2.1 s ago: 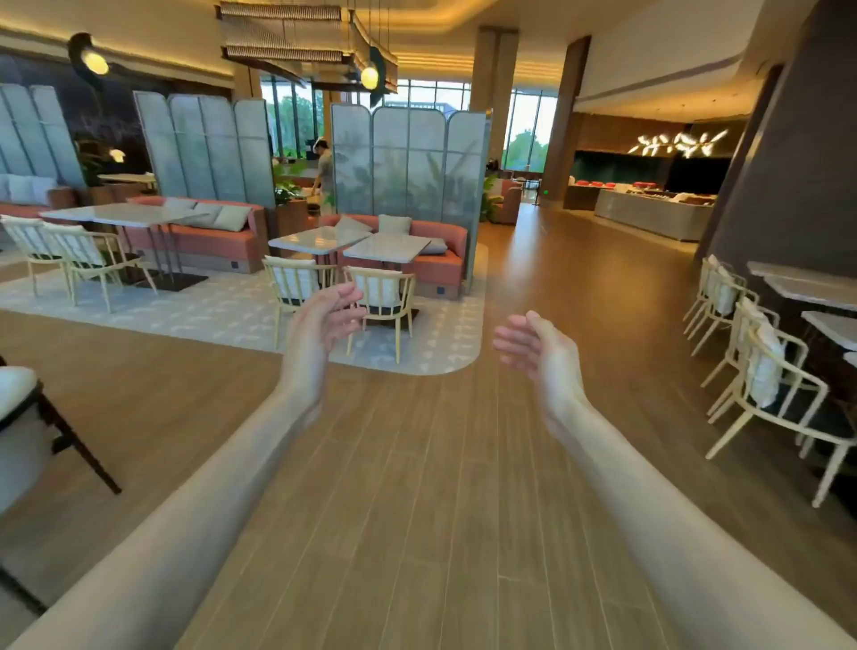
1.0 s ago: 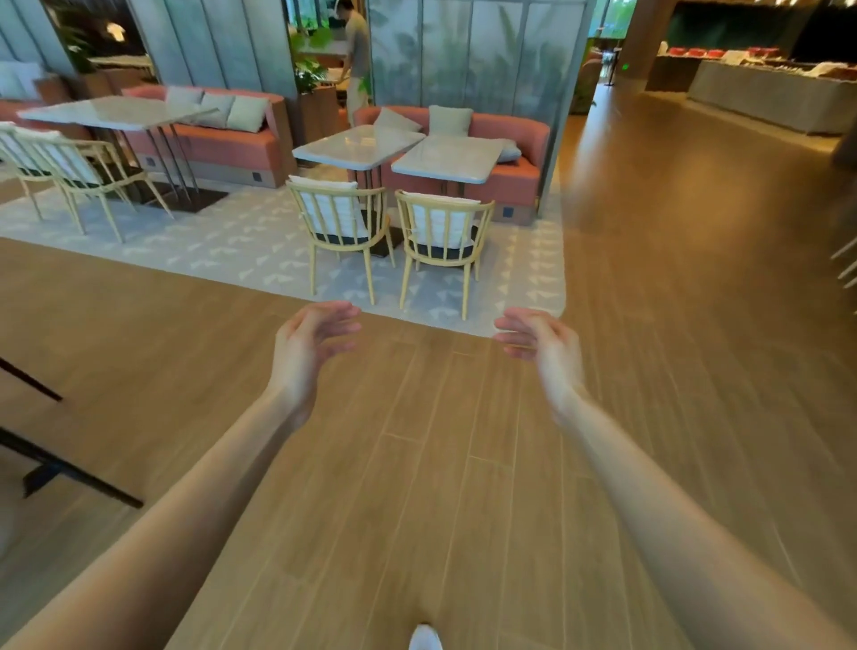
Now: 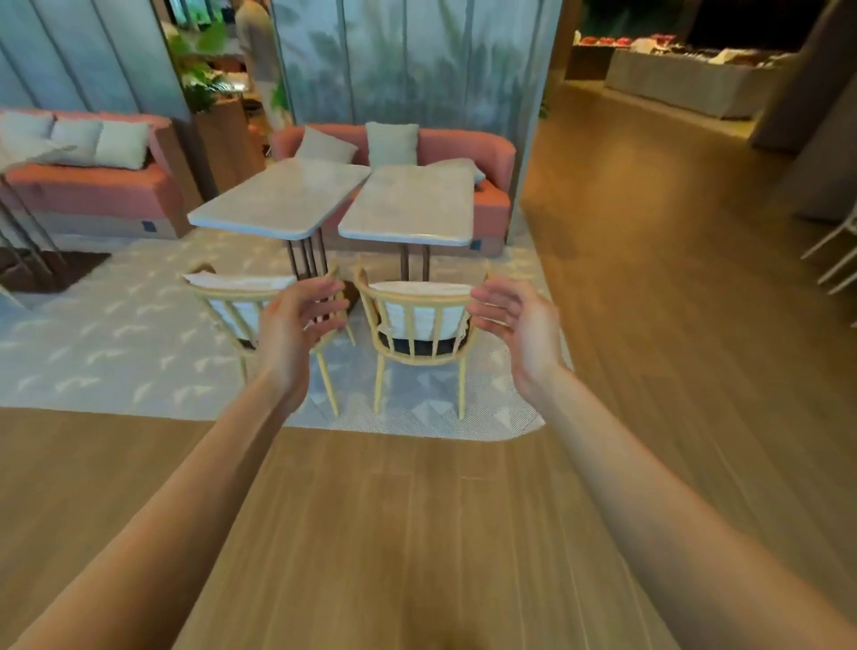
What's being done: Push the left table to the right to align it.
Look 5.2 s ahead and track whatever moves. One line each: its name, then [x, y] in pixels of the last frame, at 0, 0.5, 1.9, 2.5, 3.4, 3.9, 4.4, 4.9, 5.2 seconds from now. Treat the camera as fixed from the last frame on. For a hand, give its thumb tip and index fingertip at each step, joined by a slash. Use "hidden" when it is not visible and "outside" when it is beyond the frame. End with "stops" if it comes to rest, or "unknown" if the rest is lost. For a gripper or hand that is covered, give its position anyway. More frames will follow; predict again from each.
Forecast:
left hand: [321, 283]/[339, 281] [394, 183]/[404, 181] [345, 174]/[347, 167] [170, 199]/[176, 196] [38, 162]/[49, 160] [142, 143]/[150, 150] [214, 151]/[216, 154] [228, 198]/[241, 201] [226, 201]/[240, 200]
right hand: [503, 284]/[483, 283] [520, 166]/[509, 169] [378, 145]/[375, 147] [214, 177]/[207, 181] [116, 160]/[111, 161] [183, 165]/[184, 168] [211, 176]/[211, 180] [209, 208]/[214, 215] [209, 209]/[214, 213]

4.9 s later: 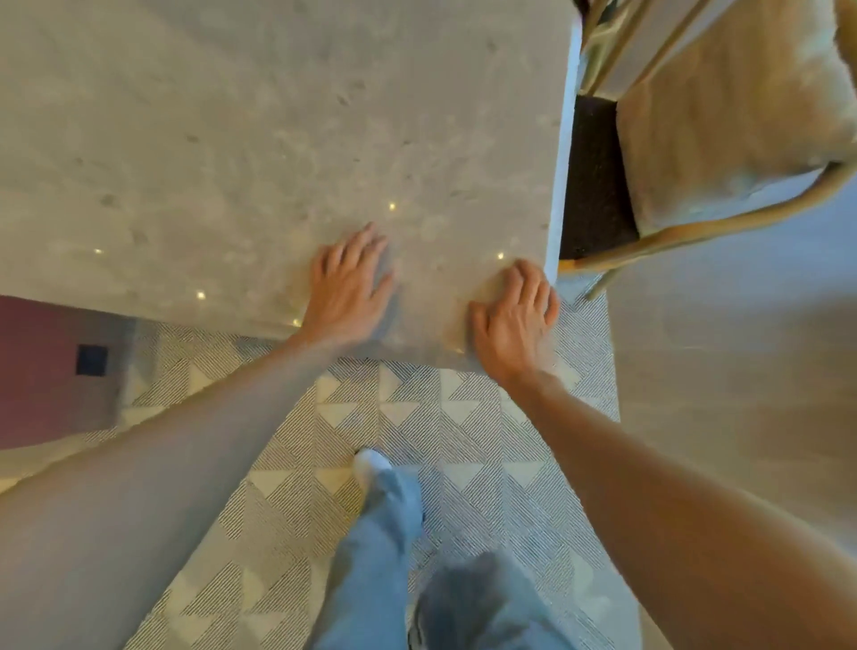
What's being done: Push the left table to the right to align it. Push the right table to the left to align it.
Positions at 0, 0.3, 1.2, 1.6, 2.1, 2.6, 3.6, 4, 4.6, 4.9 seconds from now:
grey marble-top table: [268, 127] [293, 147] [298, 117] [296, 105] [294, 98] [306, 93] [279, 121] stops
left hand: [391, 272]/[380, 238] [399, 282]/[382, 239] [398, 263]/[386, 228] [419, 238]/[399, 204] [437, 221]/[414, 186] [442, 224]/[420, 191] unknown
right hand: [480, 304]/[509, 274] [479, 307]/[506, 275] [480, 296]/[503, 256] [499, 268]/[517, 229] [516, 244]/[527, 206] [509, 226]/[527, 205] unknown

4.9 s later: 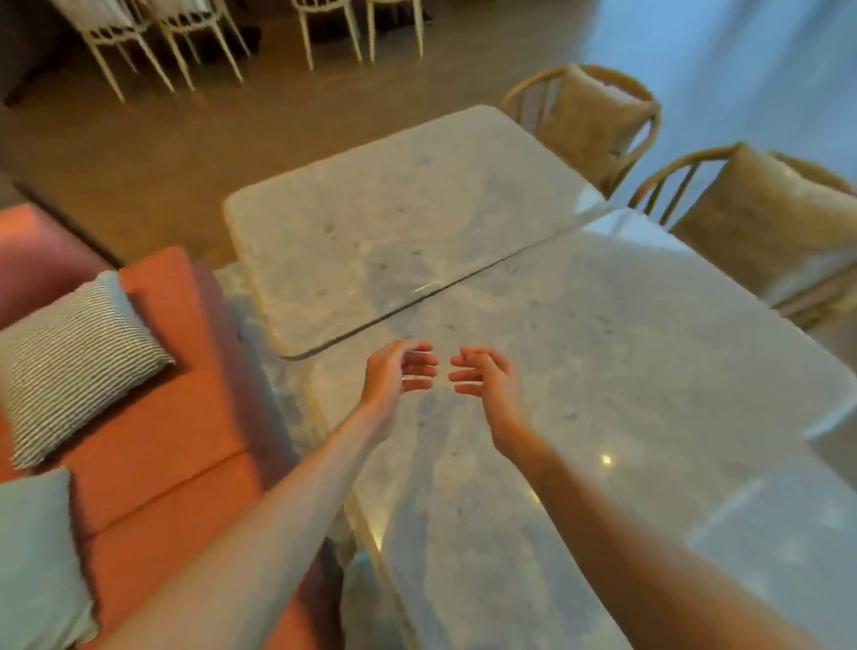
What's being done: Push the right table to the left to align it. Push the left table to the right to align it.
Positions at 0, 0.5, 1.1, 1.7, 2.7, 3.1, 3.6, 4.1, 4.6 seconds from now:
grey marble-top table: [576, 415] [576, 415] [576, 415] [576, 415] [585, 396] [586, 401] [582, 398] [566, 283] [566, 283]
left hand: [410, 347]/[428, 353] [442, 406]/[446, 417] [357, 392]/[355, 404] [332, 401]/[317, 428] [327, 398]/[339, 422] [308, 403]/[322, 426] [294, 391]/[280, 410] [461, 388]/[461, 405] outside
right hand: [471, 360]/[457, 355] [480, 477]/[469, 471] [422, 493]/[409, 484] [372, 526]/[355, 526] [385, 539]/[382, 529] [362, 548]/[362, 535] [351, 545]/[322, 556] [493, 456]/[482, 445] outside

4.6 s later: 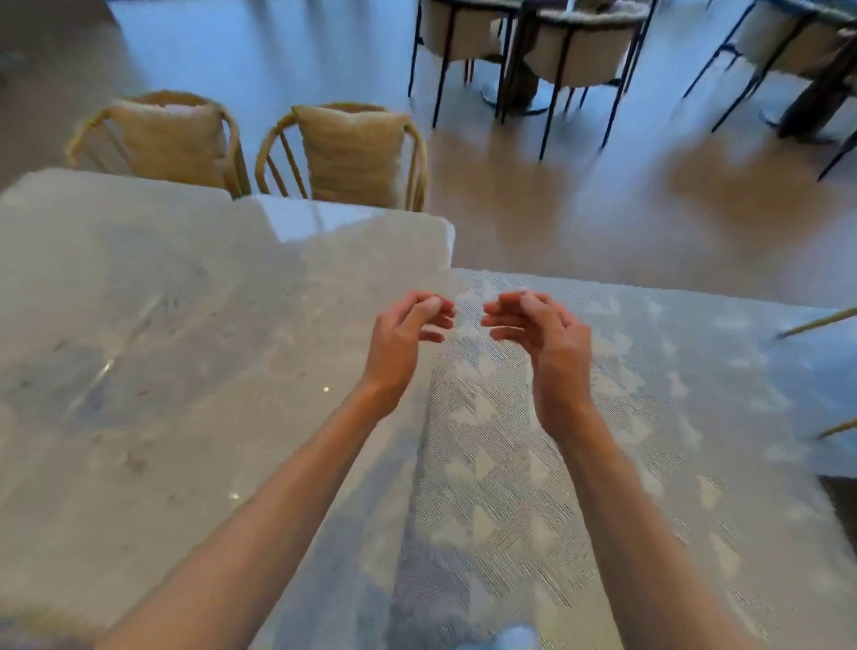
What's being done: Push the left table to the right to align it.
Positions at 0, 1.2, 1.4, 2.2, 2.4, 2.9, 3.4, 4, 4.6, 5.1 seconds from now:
left hand: [435, 306]/[454, 313] outside outside outside outside outside outside outside outside outside
right hand: [523, 298]/[498, 300] outside outside outside outside outside outside outside outside outside

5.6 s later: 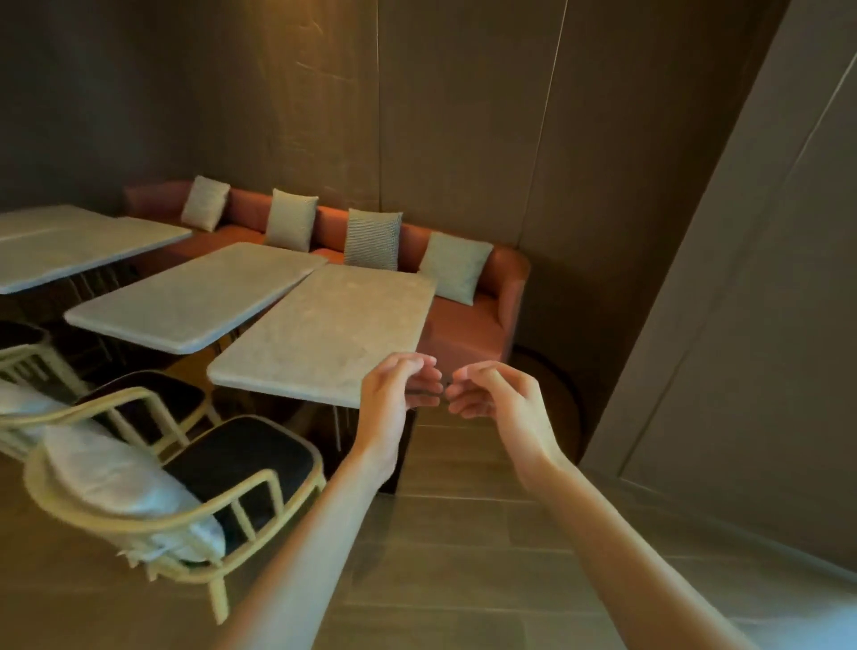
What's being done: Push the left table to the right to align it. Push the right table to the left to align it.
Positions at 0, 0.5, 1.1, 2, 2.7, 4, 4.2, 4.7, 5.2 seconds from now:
grey marble-top table: [335, 328] [335, 328] [335, 328] [346, 334] [341, 342] [321, 340] [320, 340] [323, 331] [338, 331]
left hand: [420, 359]/[440, 365] [452, 270]/[460, 274] [403, 342]/[409, 343] [379, 370]/[367, 377] [376, 370]/[365, 374] [342, 370]/[330, 372] [340, 371]/[328, 373] [341, 370]/[330, 375] [358, 288]/[349, 289]
right hand: [476, 365]/[455, 375] [484, 266]/[474, 272] [449, 311]/[450, 318] [383, 355]/[372, 348] [387, 353]/[374, 348] [358, 356]/[349, 352] [357, 356]/[349, 352] [362, 351]/[349, 350] [370, 277]/[365, 282]

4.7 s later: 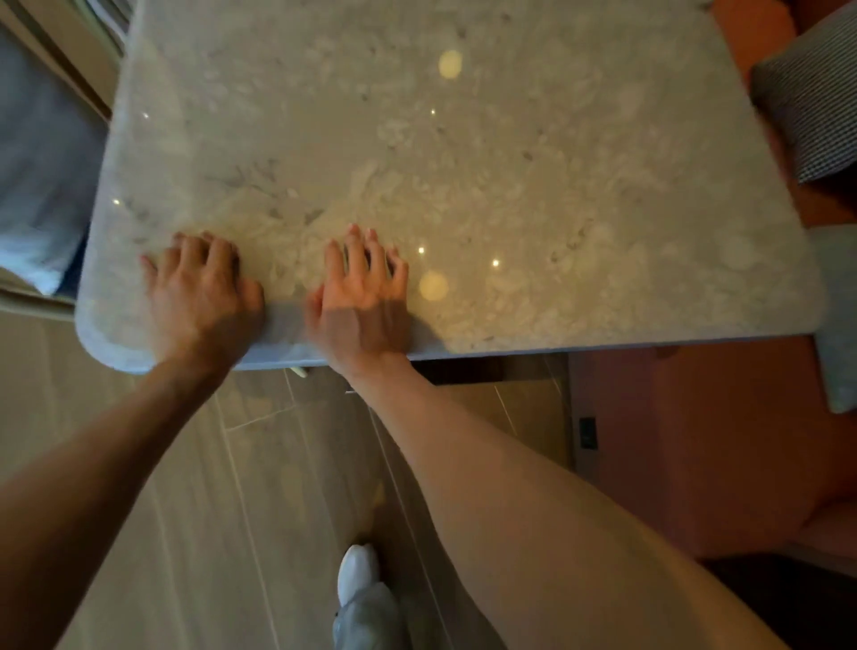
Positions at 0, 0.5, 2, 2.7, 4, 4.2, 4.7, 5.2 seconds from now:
grey marble-top table: [442, 154] [466, 183] [466, 183] [466, 183] [508, 171] [517, 172] [525, 148] [529, 163]
left hand: [234, 276]/[216, 260] [538, 117]/[524, 98] [596, 138]/[589, 142] [614, 189]/[616, 187] [724, 290]/[712, 354] [750, 297]/[729, 327] [776, 294]/[763, 313] [788, 294]/[764, 323]
right hand: [323, 290]/[335, 252] [628, 118]/[607, 119] [666, 109]/[666, 120] [689, 137]/[696, 138] [727, 121]/[700, 168] [728, 124]/[698, 167] [723, 127]/[700, 163] [733, 132]/[699, 166]

